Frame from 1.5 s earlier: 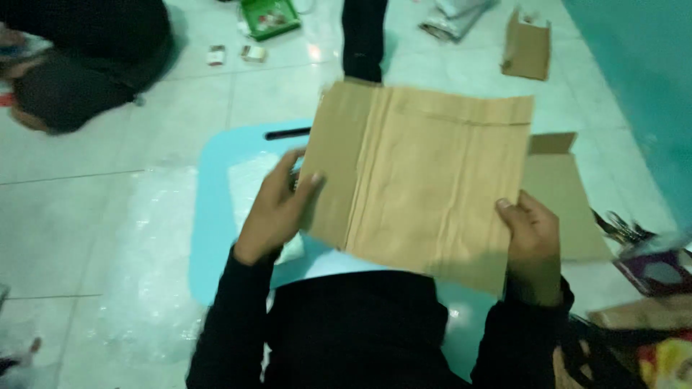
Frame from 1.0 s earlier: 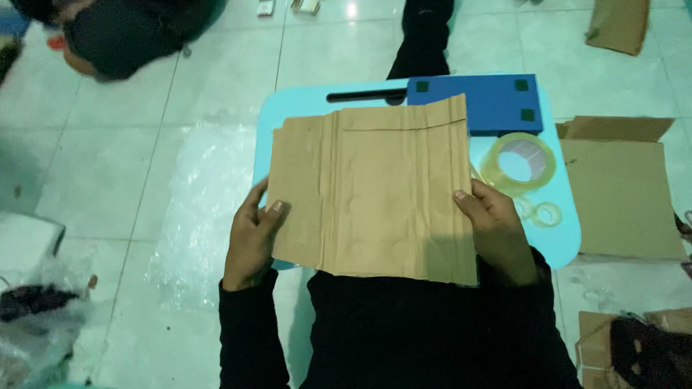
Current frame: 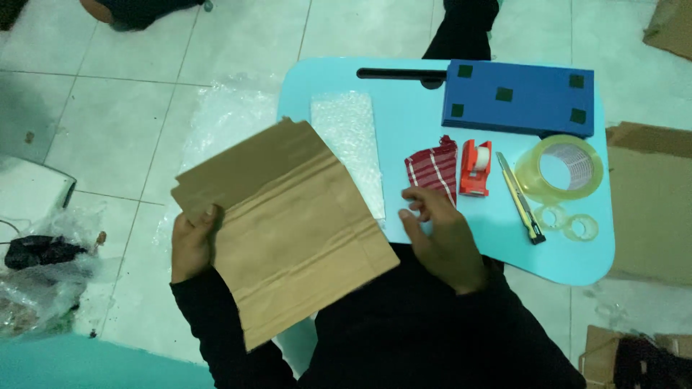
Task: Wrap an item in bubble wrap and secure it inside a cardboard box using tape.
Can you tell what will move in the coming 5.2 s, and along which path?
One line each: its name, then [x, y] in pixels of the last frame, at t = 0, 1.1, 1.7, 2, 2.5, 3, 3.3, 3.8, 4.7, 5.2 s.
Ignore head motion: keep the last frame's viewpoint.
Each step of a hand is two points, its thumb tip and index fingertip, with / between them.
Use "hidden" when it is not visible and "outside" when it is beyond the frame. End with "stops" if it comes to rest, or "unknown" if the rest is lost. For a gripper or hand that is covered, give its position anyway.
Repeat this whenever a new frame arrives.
brown cardboard sheet with blue print: [283, 232] [341, 234] [345, 236] [350, 246] [329, 248] [320, 196] [329, 179] [328, 194] [323, 158] [319, 164]
bubble-wrapped blue box: [348, 151] [317, 121] [311, 118] [321, 126] [349, 109] [401, 68] [356, 87] [326, 104] [328, 172] [324, 182]
left hand: [214, 206]/[221, 199] [271, 197]/[282, 192] [270, 202]/[280, 197] [274, 207]/[285, 197] [255, 211]/[266, 202] [259, 169]/[266, 166] [270, 147]/[262, 134] [269, 170]/[221, 139] [260, 189]/[265, 164] [244, 189]/[231, 164]
right hand: [400, 213]/[407, 193] [375, 139]/[368, 129] [374, 120]/[365, 139] [367, 125]/[360, 144] [380, 87]/[370, 102] [375, 43]/[374, 43] [343, 46]/[346, 49] [330, 60]/[333, 56] [325, 212]/[313, 195] [345, 210]/[345, 201]

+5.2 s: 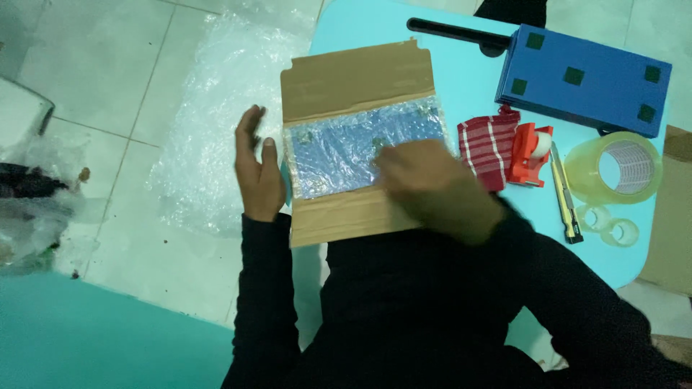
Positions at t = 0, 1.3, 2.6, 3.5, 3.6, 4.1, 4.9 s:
brown cardboard sheet with blue print: [362, 124] [377, 135] [381, 158] [401, 175] [409, 182] stops
bubble-wrapped blue box: [365, 146] [377, 154] [340, 187] [371, 226] [375, 232] [390, 262] [394, 260]
left hand: [268, 140]/[254, 107] [297, 133]/[274, 86] [349, 199]/[335, 162] [396, 227]/[374, 173] [408, 250]/[386, 184] [423, 212]/[403, 145] [425, 210]/[399, 144]
right hand: [384, 182]/[385, 171] [441, 233]/[443, 175] [414, 167]/[460, 139] [441, 152]/[449, 134] [443, 151]/[450, 128] [441, 119]/[437, 110] [420, 115]/[426, 119]

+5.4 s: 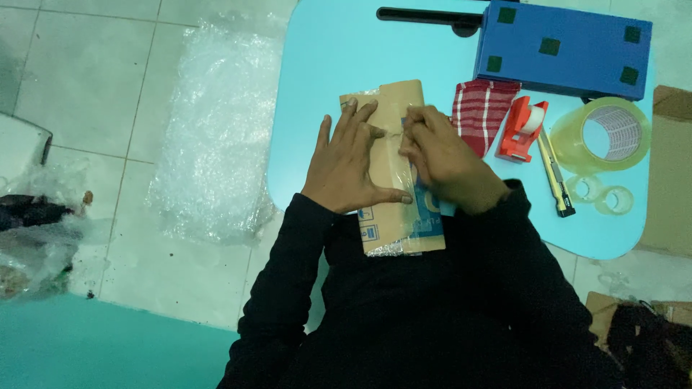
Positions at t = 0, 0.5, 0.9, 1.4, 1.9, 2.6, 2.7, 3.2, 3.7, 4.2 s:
brown cardboard sheet with blue print: [391, 171] [392, 168] [395, 169] [391, 172] [389, 172] [396, 172] [394, 169] [396, 161] [395, 151] [392, 165]
bubble-wrapped blue box: [387, 250] [388, 252] [389, 253] [387, 254] [385, 254] [401, 172] [404, 170] [407, 162] [405, 152] [410, 170]
strip of clear tape: [402, 184] [405, 187] [408, 204] [430, 262] [468, 268] [514, 275] [516, 284] [516, 256] hidden hidden
left hand: [408, 204]/[379, 132] [409, 207]/[373, 112] [408, 208]/[374, 114] [403, 179]/[372, 119] [403, 181]/[371, 120] [391, 166]/[364, 105] [376, 157]/[348, 100] [409, 231]/[415, 203] [448, 261]/[447, 248] [377, 241]/[369, 202]
right hand: [402, 152]/[406, 129] [392, 130]/[390, 121] [423, 196]/[419, 184] [477, 321]/[464, 305] [598, 327]/[590, 316] [515, 264]/[510, 263] [518, 260]/[516, 252] [534, 262]/[541, 262] [530, 260]/[536, 270] [525, 250]/[531, 247]

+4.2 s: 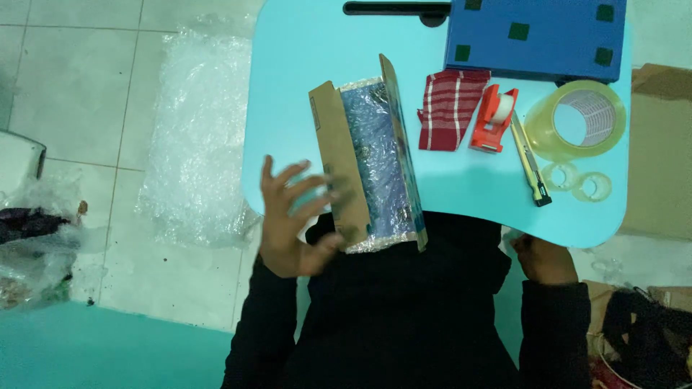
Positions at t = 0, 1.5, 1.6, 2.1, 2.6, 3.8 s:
brown cardboard sheet with blue print: [357, 160] [356, 144] [355, 141] [351, 145] [346, 145] [348, 150]
bubble-wrapped blue box: [375, 164] [364, 222] [364, 222] [357, 222] [345, 224] [344, 224]
left hand: [346, 237]/[336, 199] [346, 218]/[320, 144] [352, 216]/[325, 147] [346, 178]/[331, 145] [332, 142]/[305, 98] [340, 143]/[315, 100]
right hand: [516, 239]/[522, 236] [380, 202]/[384, 167] [380, 201]/[384, 154] [375, 204]/[385, 157] [375, 196]/[387, 154] [366, 127]/[368, 115]

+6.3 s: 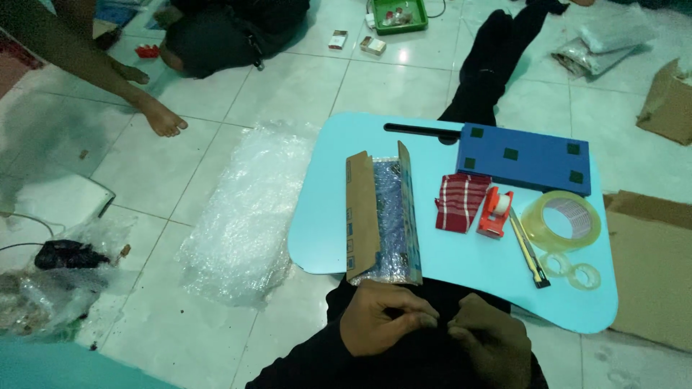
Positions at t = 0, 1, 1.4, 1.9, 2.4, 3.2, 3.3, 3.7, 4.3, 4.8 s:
bubble-wrapped blue box: [390, 219] [390, 219] [390, 219] [390, 219] [365, 281] [370, 281] [369, 281] [370, 281] [377, 280] [384, 282]
left hand: [424, 314]/[430, 309] [351, 249]/[352, 236] [343, 232]/[337, 211] [342, 220]/[329, 186] [340, 216]/[313, 184] [371, 238]/[359, 204] [372, 240]/[360, 205] [372, 241]/[365, 206] [380, 244]/[367, 206] [384, 248]/[370, 207]
right hand: [454, 383]/[461, 381] [525, 328]/[530, 331] [560, 346]/[561, 347] [478, 294]/[475, 281] [381, 259]/[384, 226] [396, 245]/[403, 197] [395, 244]/[403, 197] [392, 243]/[400, 201] [381, 230]/[406, 201] [380, 235]/[401, 203]

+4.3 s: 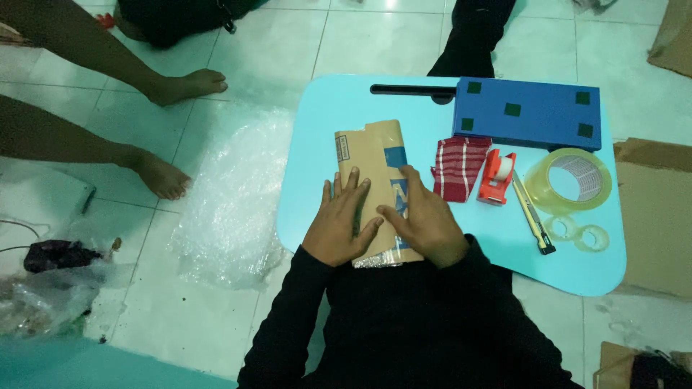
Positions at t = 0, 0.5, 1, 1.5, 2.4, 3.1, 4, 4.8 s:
brown cardboard sheet with blue print: [376, 192] [377, 195] [378, 195] [380, 199] stops
bubble-wrapped blue box: [378, 260] [386, 262] [386, 263] [390, 265] [396, 266] [398, 264] [398, 265] [396, 259]
left hand: [379, 223]/[364, 183] [385, 227]/[367, 183] [382, 228]/[365, 174] [378, 228]/[362, 174] [378, 222]/[340, 169] stops
right hand: [380, 209]/[405, 174] [379, 213]/[400, 177] [384, 216]/[410, 169] [388, 222]/[408, 175] [390, 219]/[406, 177] [392, 218]/[405, 177] [393, 217]/[405, 178] [391, 211]/[405, 175]

